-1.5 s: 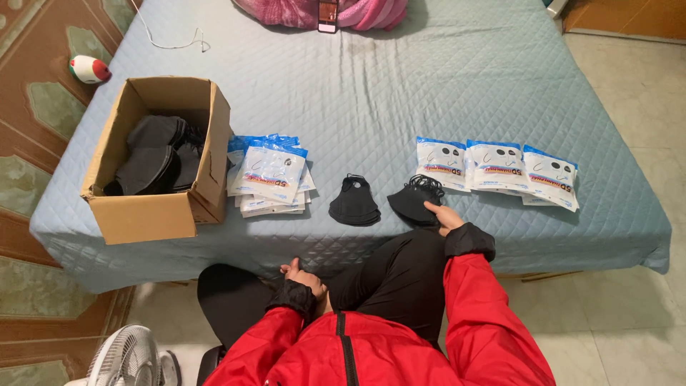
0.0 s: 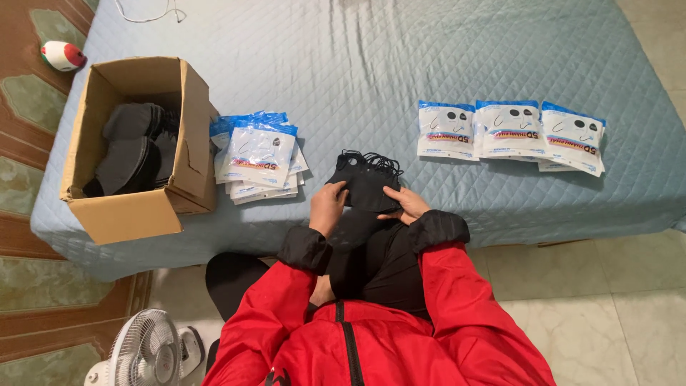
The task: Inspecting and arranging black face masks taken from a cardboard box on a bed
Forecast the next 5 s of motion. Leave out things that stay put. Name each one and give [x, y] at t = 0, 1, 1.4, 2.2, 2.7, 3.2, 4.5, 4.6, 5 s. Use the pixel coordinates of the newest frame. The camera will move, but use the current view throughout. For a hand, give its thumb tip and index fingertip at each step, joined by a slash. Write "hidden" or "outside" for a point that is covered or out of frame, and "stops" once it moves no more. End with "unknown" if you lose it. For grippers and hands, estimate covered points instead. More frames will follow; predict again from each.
bunch of black face masks: [372, 188] [391, 166] [376, 175] [380, 173] [380, 172] [380, 176] [397, 169] stops
left hand: [344, 190]/[344, 183] [331, 184]/[329, 179] [330, 189]/[330, 185] [363, 185]/[357, 164] [346, 164]/[349, 152] [356, 176]/[353, 171] [326, 189]/[328, 180] [326, 192]/[327, 182] [331, 191]/[325, 180]
right hand: [382, 187]/[376, 188] [404, 171]/[402, 165] [388, 174]/[385, 168] [391, 173]/[382, 170] [391, 176]/[385, 173] [387, 180]/[383, 178] [405, 172]/[405, 171] [405, 172]/[404, 171] [399, 170]/[390, 169]

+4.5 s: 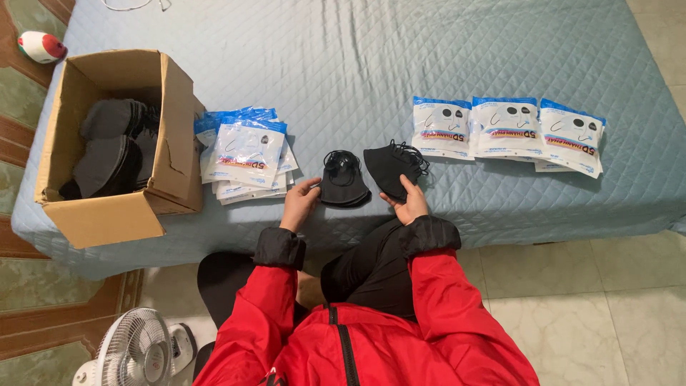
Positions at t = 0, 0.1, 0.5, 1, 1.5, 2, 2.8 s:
bunch of black face masks: [392, 169] [392, 170] [388, 166] [377, 167] stops
left hand: [319, 190]/[321, 180] [319, 192]/[320, 181] [324, 191]/[318, 181] [339, 159]/[337, 159] [346, 201]/[356, 194] [341, 165]/[344, 152] [344, 213]/[332, 178]
right hand: [400, 172]/[400, 171] [400, 172]/[399, 171] [394, 170]/[385, 170] [384, 171]/[374, 169] [385, 170]/[375, 168] [384, 173]/[376, 169] [387, 175]/[386, 165]

